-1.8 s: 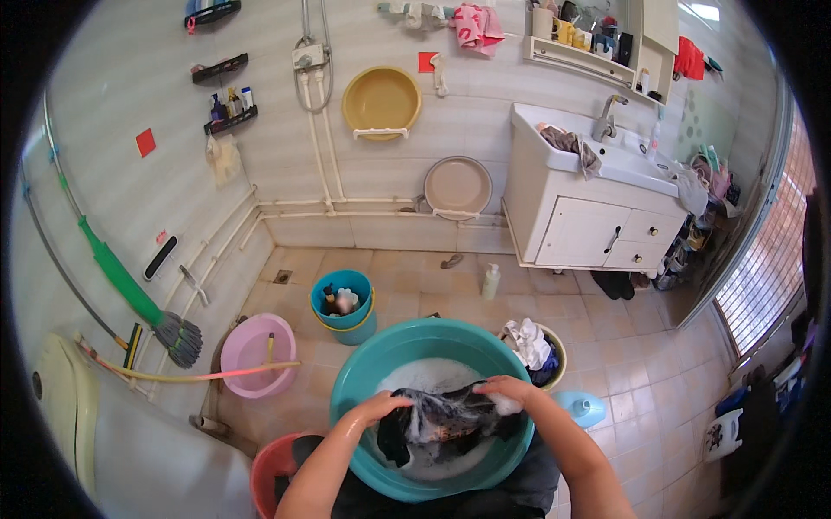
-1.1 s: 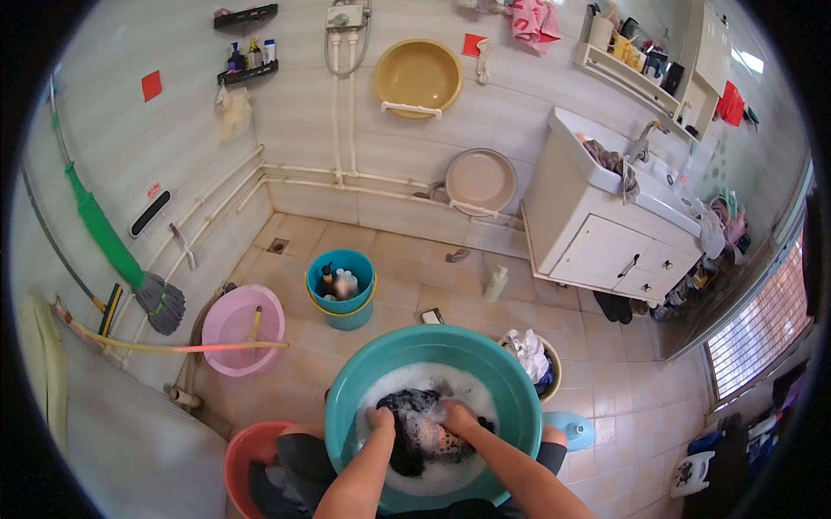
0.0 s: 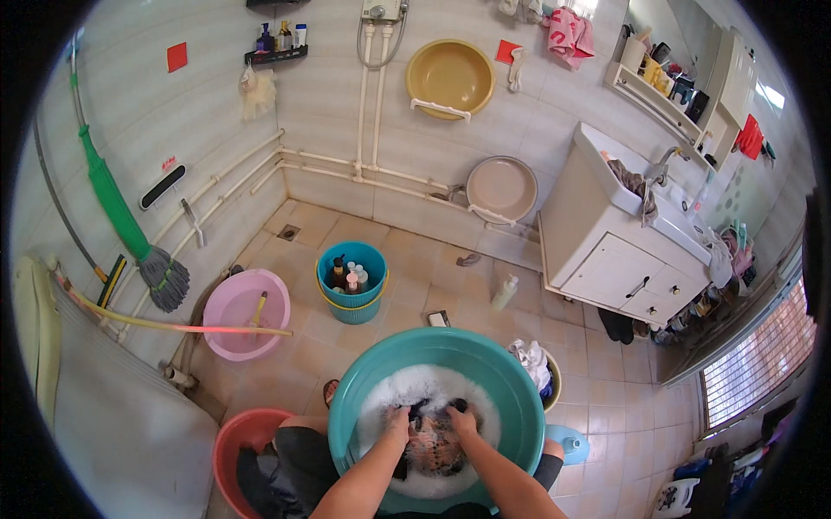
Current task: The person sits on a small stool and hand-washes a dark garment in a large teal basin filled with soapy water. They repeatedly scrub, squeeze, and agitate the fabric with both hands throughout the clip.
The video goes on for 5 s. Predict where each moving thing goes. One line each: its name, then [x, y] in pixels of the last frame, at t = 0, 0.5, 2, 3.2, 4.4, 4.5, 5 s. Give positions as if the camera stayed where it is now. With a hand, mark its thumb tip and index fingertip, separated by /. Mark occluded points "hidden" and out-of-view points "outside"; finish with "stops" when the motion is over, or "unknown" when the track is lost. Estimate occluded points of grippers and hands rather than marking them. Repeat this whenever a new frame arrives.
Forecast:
left hand: [410, 403]/[404, 404] [423, 395]/[429, 401] [408, 401]/[414, 405] [425, 396]/[431, 404] [413, 408]/[400, 405] [413, 405]/[403, 407] [429, 396]/[431, 403]
right hand: [445, 410]/[456, 401] [432, 395]/[441, 396] [415, 415]/[424, 409] [439, 396]/[442, 401] [446, 416]/[460, 407] [438, 411]/[450, 405] [454, 397]/[459, 401]

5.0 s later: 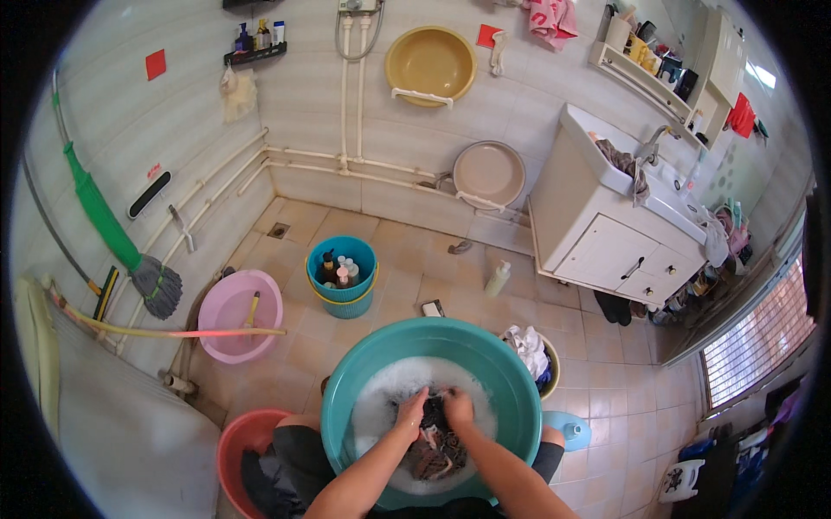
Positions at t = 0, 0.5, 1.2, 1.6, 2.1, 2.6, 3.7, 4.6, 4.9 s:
dark printed garment: [434, 441] [424, 448] [433, 419] [433, 429] [428, 422] [441, 411] [427, 423] [428, 439] [429, 444]
left hand: [423, 388]/[426, 395] [404, 393]/[412, 398] [392, 376]/[383, 373] [447, 420]/[448, 401] [416, 389]/[418, 392] [391, 367]/[394, 364] [404, 382]/[400, 388] [406, 398]/[400, 401] [422, 392]/[430, 398]
right hand: [448, 387]/[454, 391] [408, 407]/[420, 402] [484, 395]/[485, 372] [465, 403]/[457, 368] [458, 413]/[467, 413] [507, 407]/[512, 405] [434, 389]/[438, 386] [426, 403]/[432, 398] [427, 395]/[430, 404]

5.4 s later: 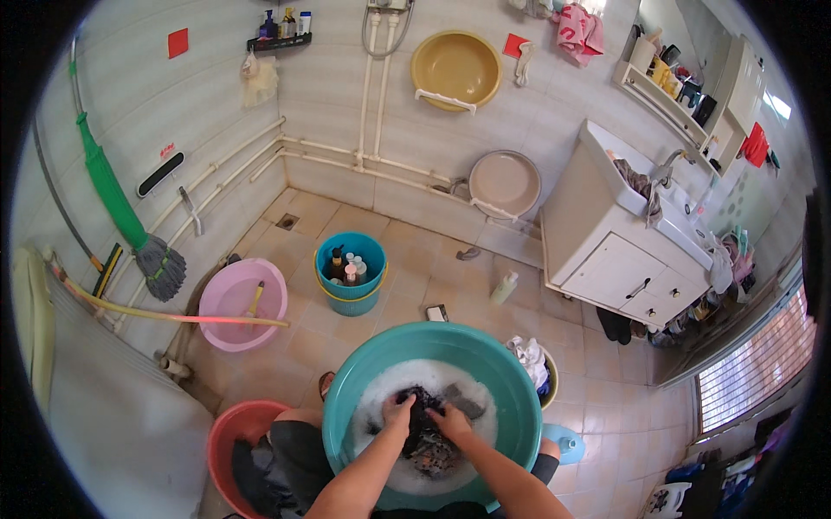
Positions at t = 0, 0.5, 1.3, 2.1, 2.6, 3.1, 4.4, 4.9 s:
right hand: [434, 410]/[446, 401] [414, 411]/[419, 415] [434, 405]/[443, 401] [440, 407]/[447, 405] [410, 413]/[417, 413] [442, 408]/[451, 402] [408, 410]/[416, 413] [441, 407]/[451, 401]

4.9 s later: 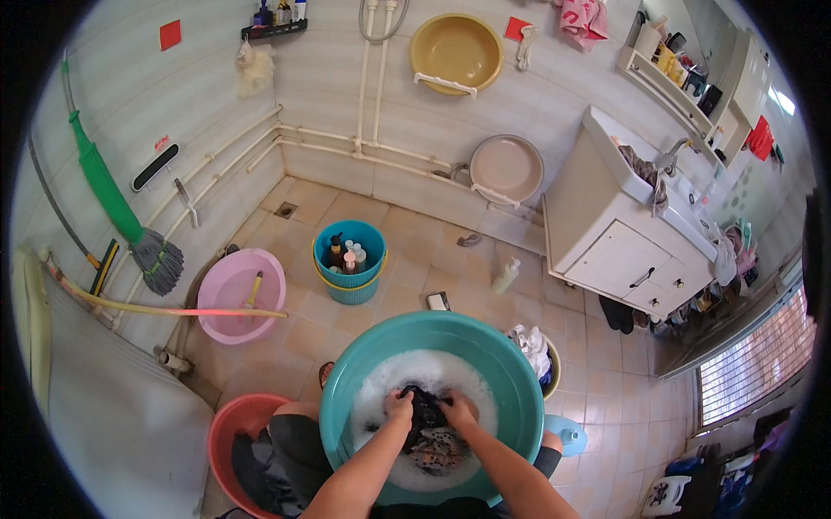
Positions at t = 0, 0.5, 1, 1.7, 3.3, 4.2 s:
dark printed garment: [431, 429] [430, 441] [428, 439] [437, 430] [412, 417] [413, 417]
left hand: [412, 390]/[404, 394] [428, 385]/[428, 392] [403, 391]/[405, 391] [450, 423]/[439, 393] [389, 385]/[411, 389] [407, 385]/[417, 393]
right hand: [443, 398]/[453, 392] [434, 388]/[436, 394] [418, 398]/[427, 395] [456, 374]/[452, 367] [389, 417]/[397, 405] [383, 410]/[394, 407]

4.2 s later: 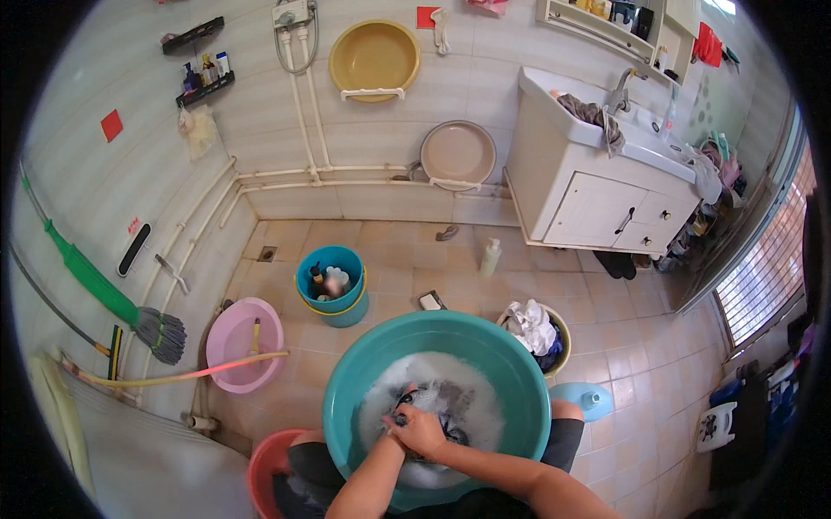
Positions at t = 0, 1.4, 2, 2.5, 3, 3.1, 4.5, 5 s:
left hand: [411, 391]/[424, 395] [406, 405]/[386, 406] [413, 379]/[409, 386] [434, 396]/[434, 383] [413, 371]/[409, 369] [398, 365]/[393, 361] [408, 384]/[398, 391] [408, 380]/[415, 384]
right hand: [388, 420]/[400, 414] [445, 392]/[454, 389] [450, 375]/[457, 375] [448, 387]/[440, 384] [459, 404]/[461, 395] [461, 399]/[462, 395] [457, 388]/[466, 377] [431, 394]/[441, 382]

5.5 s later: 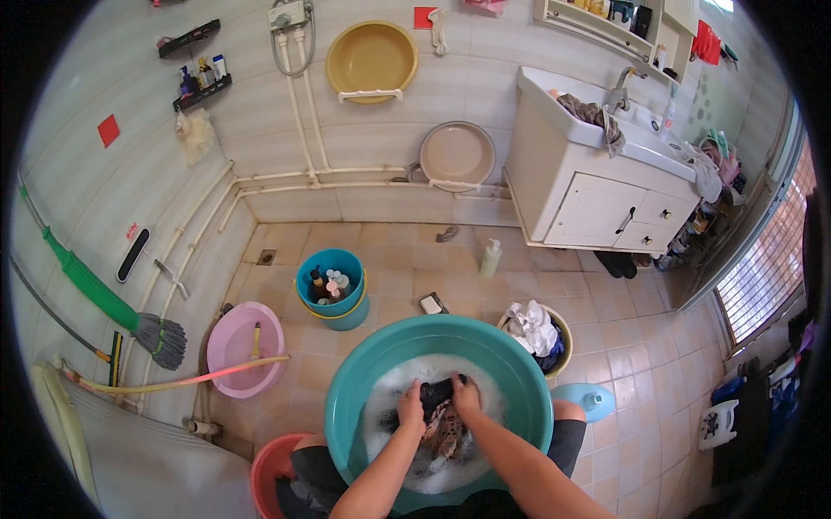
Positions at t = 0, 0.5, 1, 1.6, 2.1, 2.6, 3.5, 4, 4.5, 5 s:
dark printed garment: [439, 415] [426, 425] [432, 420] [428, 437] [435, 429] [443, 425] [444, 416] [437, 407] [437, 424] [441, 420]
left hand: [416, 383]/[416, 391] [408, 386]/[423, 391] [406, 391]/[400, 390] [423, 391]/[433, 400] [411, 391]/[408, 395] [426, 385]/[429, 393] [436, 375]/[429, 385] [422, 442]/[407, 409] [419, 423]/[416, 411] [403, 396]/[407, 393]
right hand: [455, 370]/[460, 375] [402, 415]/[410, 408] [440, 401]/[449, 388] [421, 395]/[428, 399] [439, 397]/[450, 391] [451, 379]/[452, 385] [464, 375]/[473, 382] [457, 430]/[458, 405] [461, 416]/[459, 409] [481, 397]/[479, 398]

